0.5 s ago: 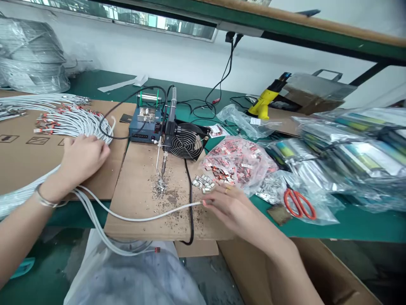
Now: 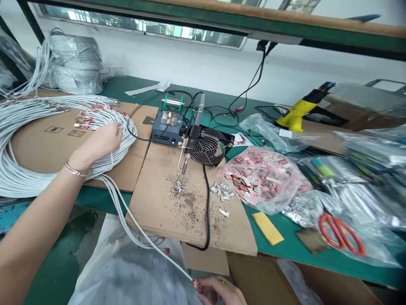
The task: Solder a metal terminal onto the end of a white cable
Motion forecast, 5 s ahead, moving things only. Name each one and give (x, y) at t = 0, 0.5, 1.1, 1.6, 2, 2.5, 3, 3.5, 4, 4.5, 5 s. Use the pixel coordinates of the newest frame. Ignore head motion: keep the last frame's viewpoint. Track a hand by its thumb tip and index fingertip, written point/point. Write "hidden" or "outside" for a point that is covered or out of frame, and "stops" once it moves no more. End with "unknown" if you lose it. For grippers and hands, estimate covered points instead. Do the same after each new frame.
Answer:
white cable with stripped end: (113, 158) outside (170, 276) (173, 266) (163, 262) (171, 255) (170, 276) (163, 276) (157, 264) (168, 245) (174, 243)
left hand: (122, 133)/(124, 137) (176, 286)/(176, 302) (162, 287)/(160, 287) (162, 266)/(173, 269) (151, 258)/(165, 264) (171, 256)/(169, 271) (171, 269)/(164, 291) (168, 273)/(154, 289) (159, 266)/(144, 275) (168, 246)/(165, 251) (175, 243)/(172, 250)

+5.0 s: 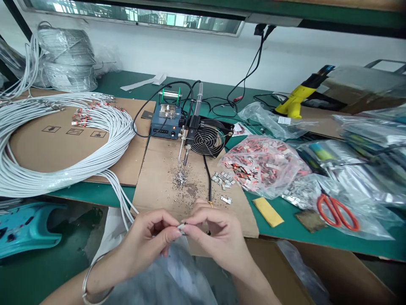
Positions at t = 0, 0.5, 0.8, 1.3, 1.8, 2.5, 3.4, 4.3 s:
white cable with stripped end: (180, 229) (175, 223) (181, 227) (171, 211) (152, 204) (153, 194) (154, 190) (155, 188)
left hand: (181, 228)/(178, 236) (176, 226)/(173, 233) (179, 228)/(178, 236) (175, 212)/(169, 220) (175, 185)/(169, 192) (180, 172)/(180, 176) (180, 170)/(182, 175) (181, 170)/(184, 175)
right hand: (182, 226)/(185, 231) (201, 208)/(202, 210) (182, 222)/(187, 229) (244, 177)/(240, 175) (246, 176)/(250, 179) (189, 171)/(187, 172) stops

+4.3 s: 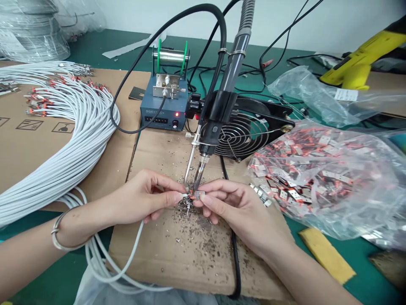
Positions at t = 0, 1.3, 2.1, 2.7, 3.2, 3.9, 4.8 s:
left hand: (185, 197)/(189, 198) (186, 197)/(188, 199) (185, 198)/(186, 200) (187, 199)/(186, 203) (186, 198)/(186, 203) (186, 197)/(187, 203) (185, 200)/(182, 202)

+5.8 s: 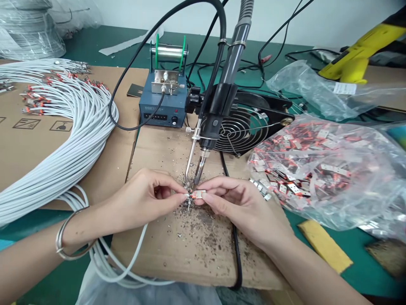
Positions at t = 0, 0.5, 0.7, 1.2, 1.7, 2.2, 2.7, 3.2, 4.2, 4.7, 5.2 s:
white cable with stripped end: (143, 236) (143, 237) (143, 237) (145, 234) (146, 232) (145, 232) (146, 233) (189, 264) (135, 274) stops
metal terminal with orange end: (199, 194) (198, 194) (199, 194) (194, 195) (194, 192) (197, 192) (195, 193) (216, 253) (211, 279) stops
left hand: (187, 197)/(188, 199) (187, 196)/(187, 199) (186, 197)/(186, 199) (184, 198)/(184, 204) (184, 196)/(183, 201) (186, 195)/(186, 199) (183, 196)/(184, 202) (193, 298)/(183, 287) (103, 285)/(114, 289) (85, 243)/(91, 242) (86, 240)/(93, 241)
right hand: (200, 197)/(197, 191) (200, 197)/(196, 190) (199, 196)/(196, 190) (196, 196)/(192, 192) (196, 195)/(192, 190) (199, 196)/(196, 190) (196, 197)/(192, 191) (227, 274)/(218, 272) (243, 247)/(234, 235) (190, 198)/(188, 201) (194, 199)/(192, 204)

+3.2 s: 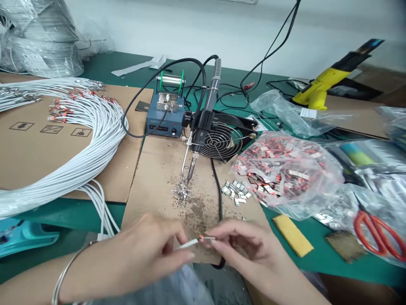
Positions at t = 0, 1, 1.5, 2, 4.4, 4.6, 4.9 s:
white cable with stripped end: (185, 246) (139, 255) stops
metal terminal with orange end: (207, 240) (204, 264) stops
yellow sponge: (292, 235) (292, 235) (292, 235) (292, 235) hidden hidden (203, 187)
left hand: (187, 254)/(180, 253) (120, 249)/(131, 247) (106, 220)/(112, 218) (106, 219)/(113, 217) (104, 221)/(110, 220) (106, 222)/(112, 221) (101, 221)/(107, 221)
right hand: (212, 240)/(206, 240) (225, 225)/(219, 219) (186, 190)/(185, 194) (189, 191)/(188, 196) unknown

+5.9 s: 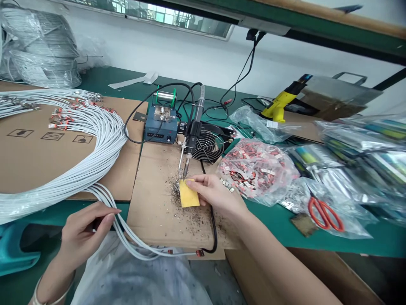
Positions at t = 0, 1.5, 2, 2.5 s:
yellow sponge: (189, 193) (274, 227) (264, 223) (264, 223)
red-handled scissors: (322, 211) (322, 211) (324, 210) (358, 260)
right hand: (186, 182)/(184, 188) (262, 213)/(257, 213) (330, 218)/(338, 222) (350, 230)/(306, 238)

